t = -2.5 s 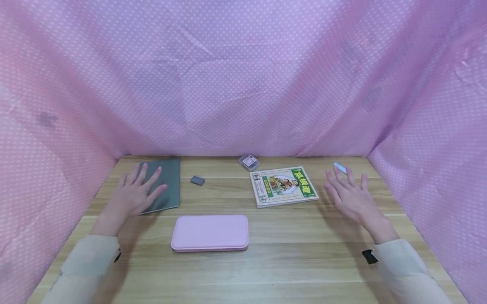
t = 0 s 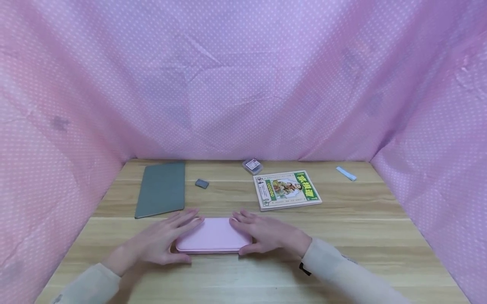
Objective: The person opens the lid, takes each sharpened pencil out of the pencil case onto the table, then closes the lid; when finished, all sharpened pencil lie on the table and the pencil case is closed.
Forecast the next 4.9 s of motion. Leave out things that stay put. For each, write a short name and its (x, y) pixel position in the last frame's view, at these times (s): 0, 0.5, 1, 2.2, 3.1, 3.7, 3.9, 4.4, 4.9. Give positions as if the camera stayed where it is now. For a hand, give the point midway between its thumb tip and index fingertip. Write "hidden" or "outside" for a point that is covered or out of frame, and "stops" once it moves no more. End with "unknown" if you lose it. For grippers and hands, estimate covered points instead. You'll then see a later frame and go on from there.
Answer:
pink pencil case: (215, 235) (215, 235) (214, 235) (214, 235) (213, 235) (214, 235) (213, 231) (214, 224) (214, 224)
left hand: (193, 242) (192, 239) (191, 239) (191, 240) (193, 239) (184, 232) (179, 228) stops
right hand: (231, 240) (232, 242) (232, 243) (232, 243) (232, 237) (230, 216) (232, 202) (244, 196) (246, 218)

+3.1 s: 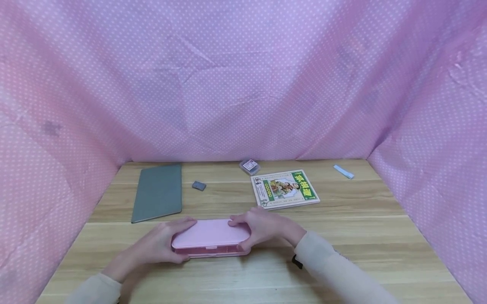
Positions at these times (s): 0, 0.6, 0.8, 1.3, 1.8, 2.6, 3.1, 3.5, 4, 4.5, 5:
pink pencil case: (211, 237) (212, 237) (211, 234) (211, 227) stops
left hand: (190, 242) (181, 235) (176, 231) stops
right hand: (230, 240) (228, 218) (229, 204) (241, 197) (244, 220) (243, 222) (242, 213) (228, 228) (222, 233) stops

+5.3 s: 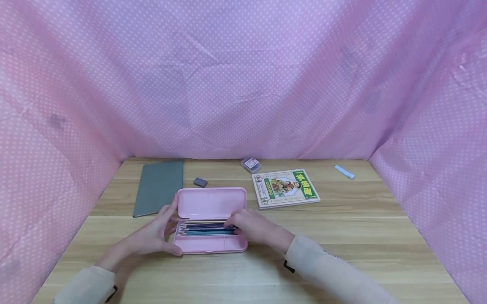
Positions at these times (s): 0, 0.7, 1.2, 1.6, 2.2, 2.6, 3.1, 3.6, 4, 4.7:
dark blue pencil: hidden (209, 227) (213, 227) (231, 216) (276, 207) (290, 211) (298, 212) stops
right hand: (226, 232) (226, 231) (228, 231) (248, 220) (291, 210) (306, 212) (314, 212) stops

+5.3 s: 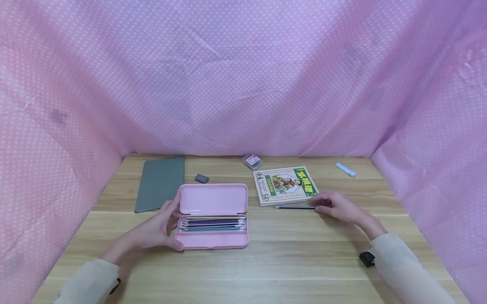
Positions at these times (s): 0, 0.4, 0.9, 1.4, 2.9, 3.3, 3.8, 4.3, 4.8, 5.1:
pale yellow pencil: hidden hidden hidden (209, 218) (209, 219) (209, 221) (211, 224) stops
right hand: (312, 206) (289, 200) (241, 216) (223, 225) (226, 226) (224, 226) (225, 229) stops

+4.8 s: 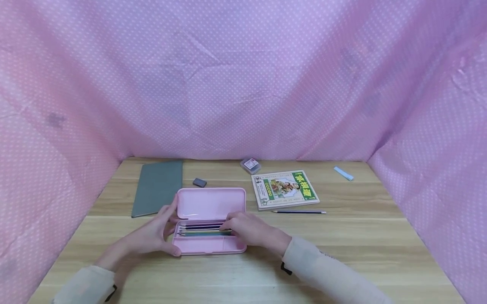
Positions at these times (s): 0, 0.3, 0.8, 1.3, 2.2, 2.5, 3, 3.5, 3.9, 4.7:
pale yellow pencil: (208, 231) (208, 232) (208, 233) (213, 228) (280, 212) (295, 214) (300, 216) stops
right hand: (223, 234) (223, 234) (224, 233) (237, 229) (296, 216) (312, 215) (319, 220) (316, 219) stops

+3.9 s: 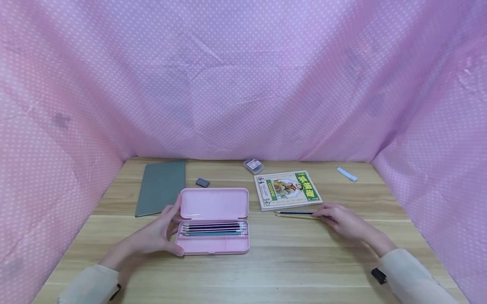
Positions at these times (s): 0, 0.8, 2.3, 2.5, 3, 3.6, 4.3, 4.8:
right hand: (318, 220) (318, 218) (292, 208) (273, 209) (234, 220) (225, 228) stops

